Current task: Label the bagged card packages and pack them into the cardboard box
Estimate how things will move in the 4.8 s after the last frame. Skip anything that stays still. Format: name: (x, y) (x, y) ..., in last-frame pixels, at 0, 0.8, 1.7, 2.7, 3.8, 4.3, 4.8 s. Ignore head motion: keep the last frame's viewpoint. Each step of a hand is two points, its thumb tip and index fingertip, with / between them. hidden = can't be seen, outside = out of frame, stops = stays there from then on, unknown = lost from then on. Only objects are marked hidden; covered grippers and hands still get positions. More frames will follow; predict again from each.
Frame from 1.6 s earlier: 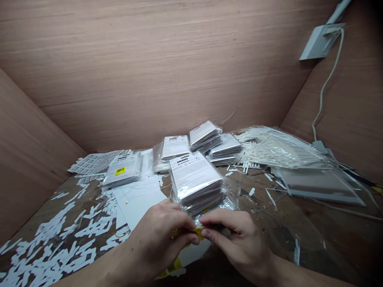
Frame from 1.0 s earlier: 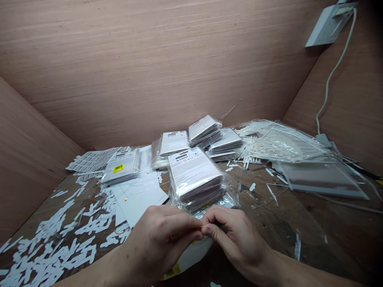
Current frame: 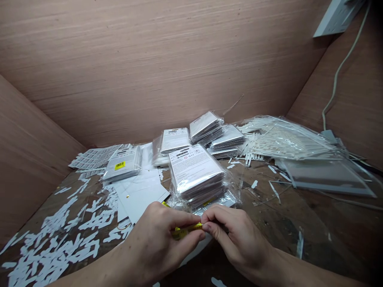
roll of yellow barcode labels: (189, 242) (189, 246) (191, 249) (179, 242) (175, 229) (174, 229) (175, 235)
yellow barcode sticker: hidden hidden hidden (177, 175) (197, 165) (200, 168) (196, 165)
left hand: (202, 230)/(208, 233) (195, 231)/(195, 228) (200, 230)/(207, 232) (184, 164)/(192, 158) (199, 165)/(212, 165) (202, 169)/(210, 173) (209, 138)/(204, 129)
right hand: (206, 223)/(204, 233) (203, 226)/(198, 230) (206, 225)/(202, 231) (202, 223)/(199, 231) (202, 234)/(195, 237) (200, 236)/(194, 238) (201, 241)/(194, 241)

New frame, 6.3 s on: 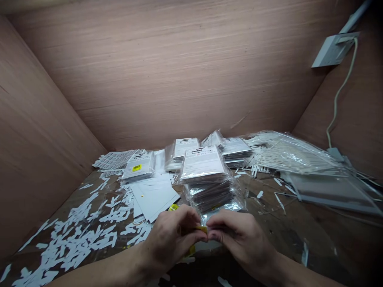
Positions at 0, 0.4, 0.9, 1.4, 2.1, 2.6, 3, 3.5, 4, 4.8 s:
roll of yellow barcode labels: (193, 242) (196, 239) (198, 243) (201, 254) (191, 235) (183, 225) (182, 227) (181, 227) (181, 227) (191, 242)
yellow barcode sticker: hidden hidden hidden hidden (190, 157) (202, 161) stops
bagged bundle of white cards: (212, 140) (212, 140) (212, 140) (212, 140) (212, 140) (212, 140) (212, 140) (212, 140) (220, 134) (187, 90)
left hand: (203, 233)/(198, 229) (207, 234)/(206, 222) (208, 235)/(213, 234) (208, 233)/(215, 231) (193, 149)/(199, 151) (203, 158)/(206, 160) (206, 163)/(219, 153) (206, 171)/(221, 167) (225, 142)/(216, 140) (189, 98)/(182, 79)
right hand: (209, 231)/(207, 232) (211, 226)/(212, 237) (213, 229)/(213, 242) (212, 234)/(218, 251) (213, 230)/(221, 245) (205, 242)/(216, 248) (202, 242)/(218, 247) (201, 246)/(216, 248) (197, 245)/(209, 245) (211, 236)/(220, 248)

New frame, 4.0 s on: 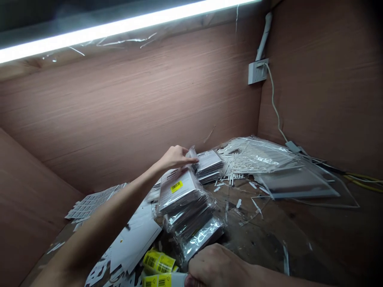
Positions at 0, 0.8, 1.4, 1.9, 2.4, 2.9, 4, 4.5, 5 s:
roll of yellow barcode labels: (163, 271) outside outside outside outside outside outside outside outside
yellow barcode sticker: hidden hidden hidden hidden hidden hidden (122, 256) (135, 249) (145, 244)
bagged bundle of white cards: (191, 155) (144, 130) (136, 244) (136, 248) stops
left hand: (195, 162)/(188, 162) (136, 142)/(131, 126) outside/(146, 275) outside outside outside/(160, 284) (116, 241)/(135, 235) (136, 246)/(147, 232) (139, 247)/(147, 251)
right hand: outside/(197, 285) (188, 275)/(203, 286) outside outside (165, 282)/outside (167, 281)/outside (169, 282)/outside (165, 282)/outside (168, 285)/outside

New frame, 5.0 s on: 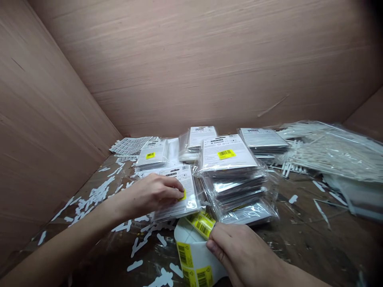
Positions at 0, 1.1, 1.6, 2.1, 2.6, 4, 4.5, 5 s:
roll of yellow barcode labels: (197, 249) (197, 233) (199, 228) (201, 234) (204, 238) stops
bagged bundle of white cards: (263, 139) (263, 139) (266, 139) (241, 48) (161, 196) hidden (319, 272) (293, 233)
bagged bundle of white cards: hidden hidden hidden hidden hidden (340, 210) (359, 223) (359, 223)
left hand: (178, 196)/(185, 202) (254, 141)/(247, 142) (280, 143)/(272, 137) (204, 86)/(206, 69) (159, 224)/(163, 207) unknown
right hand: (209, 241)/(215, 256) (204, 275)/(213, 268) (204, 279)/(205, 263) (211, 272)/(213, 266) (196, 196)/(194, 198) (347, 182)/(353, 199) (289, 144)/(306, 154) (272, 119)/(275, 121)

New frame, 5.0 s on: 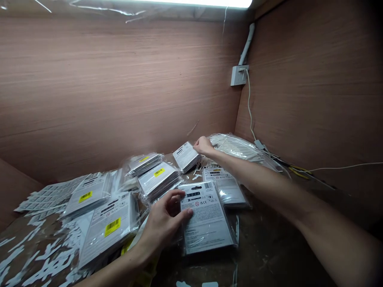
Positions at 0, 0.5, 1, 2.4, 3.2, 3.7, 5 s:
roll of yellow barcode labels: (139, 255) (139, 255) (139, 255) (139, 254) (136, 262) stops
yellow barcode sticker: hidden hidden hidden (144, 234) (135, 195) (160, 180) (210, 180)
bagged bundle of white cards: (205, 218) (206, 233) (205, 253) stops
bagged bundle of white cards: (187, 156) (211, 158) (211, 179) (203, 178) stops
left hand: (192, 209)/(186, 195) (181, 218)/(180, 205) (122, 269)/(122, 252) (143, 233)/(148, 233) (120, 200)/(126, 197) (155, 212)/(154, 184) (140, 243)/(147, 231)
right hand: (190, 141)/(193, 141) (226, 151)/(226, 156) (219, 167)/(221, 167) (150, 231)/(151, 241) (149, 217)/(149, 200) (158, 181)/(157, 184) (208, 179)/(210, 172)

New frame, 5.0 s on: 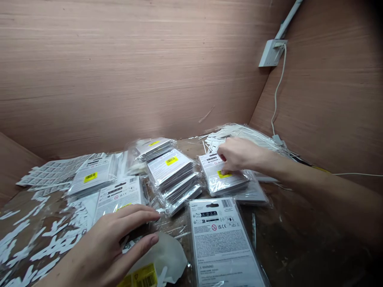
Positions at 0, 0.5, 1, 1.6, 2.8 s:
roll of yellow barcode labels: (154, 265) (141, 285) (141, 274) (172, 219) (168, 200)
left hand: (154, 237)/(161, 223) (147, 272)/(155, 235) (146, 253)/(147, 258) (181, 214)/(178, 204) (189, 199)/(189, 185)
right hand: (224, 172)/(226, 164) (225, 171)/(226, 171) (192, 233)/(195, 238) (192, 179)/(189, 188) (198, 197)/(188, 190)

